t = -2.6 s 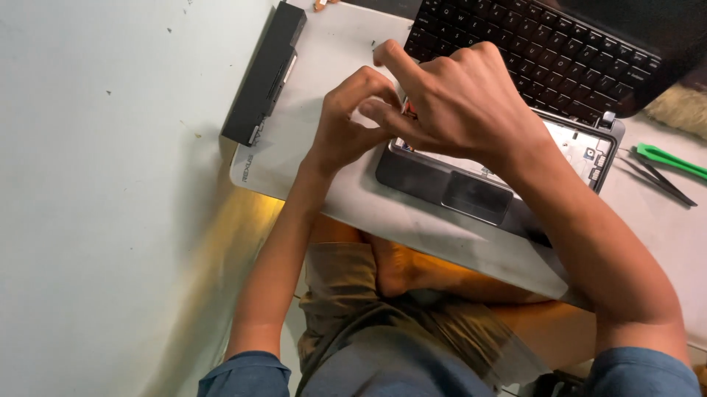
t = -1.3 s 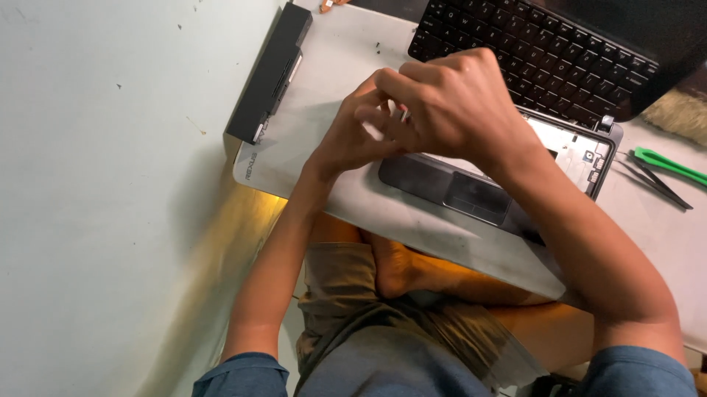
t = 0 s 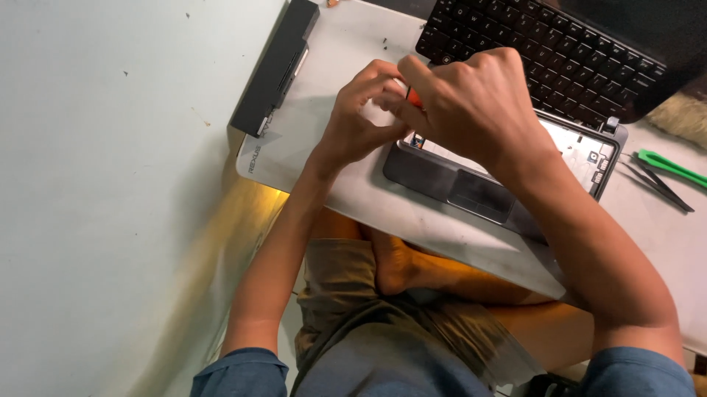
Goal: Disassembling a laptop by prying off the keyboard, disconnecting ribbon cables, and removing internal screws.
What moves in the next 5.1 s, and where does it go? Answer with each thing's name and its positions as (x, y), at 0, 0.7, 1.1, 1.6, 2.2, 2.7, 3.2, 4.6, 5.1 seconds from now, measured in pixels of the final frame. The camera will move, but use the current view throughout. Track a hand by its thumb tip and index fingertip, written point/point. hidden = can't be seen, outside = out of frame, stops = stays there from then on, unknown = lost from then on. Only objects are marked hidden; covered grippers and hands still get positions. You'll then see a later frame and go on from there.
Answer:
orange and black screwdriver: (414, 98) (428, 94) (420, 93) (418, 99) (420, 100) (416, 119) (496, 89) hidden (637, 115)
left hand: (415, 128)/(408, 112) (412, 130)/(408, 120) (412, 131)/(410, 115) (414, 134)/(404, 120) (414, 136)/(408, 115) (392, 115)/(409, 98) (398, 115)/(406, 117) (398, 52)/(396, 54) (389, 57)/(384, 57)
right hand: (391, 84)/(424, 80) (406, 92)/(405, 72) (397, 98)/(403, 70) (391, 101)/(414, 80) (416, 95)/(425, 84) (419, 116)/(425, 113) (485, 99)/(488, 77) unknown

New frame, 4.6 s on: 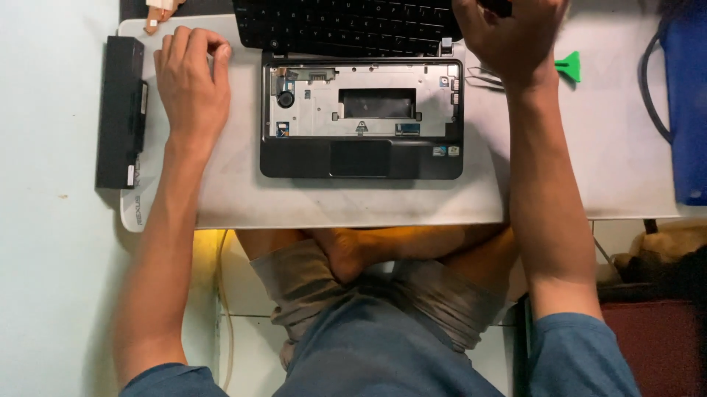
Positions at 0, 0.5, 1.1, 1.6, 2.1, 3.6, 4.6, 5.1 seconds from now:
orange and black screwdriver: hidden (452, 11) (440, 18) (430, 26) (416, 28) (360, 92) (362, 81) (361, 84)
left hand: (225, 48)/(223, 50) (220, 56)/(214, 58) (216, 58)/(216, 57) (218, 55)/(218, 55) (217, 53)/(218, 52) (307, 90)/(296, 91) (297, 97)/(299, 80) (312, 99)/(308, 96)

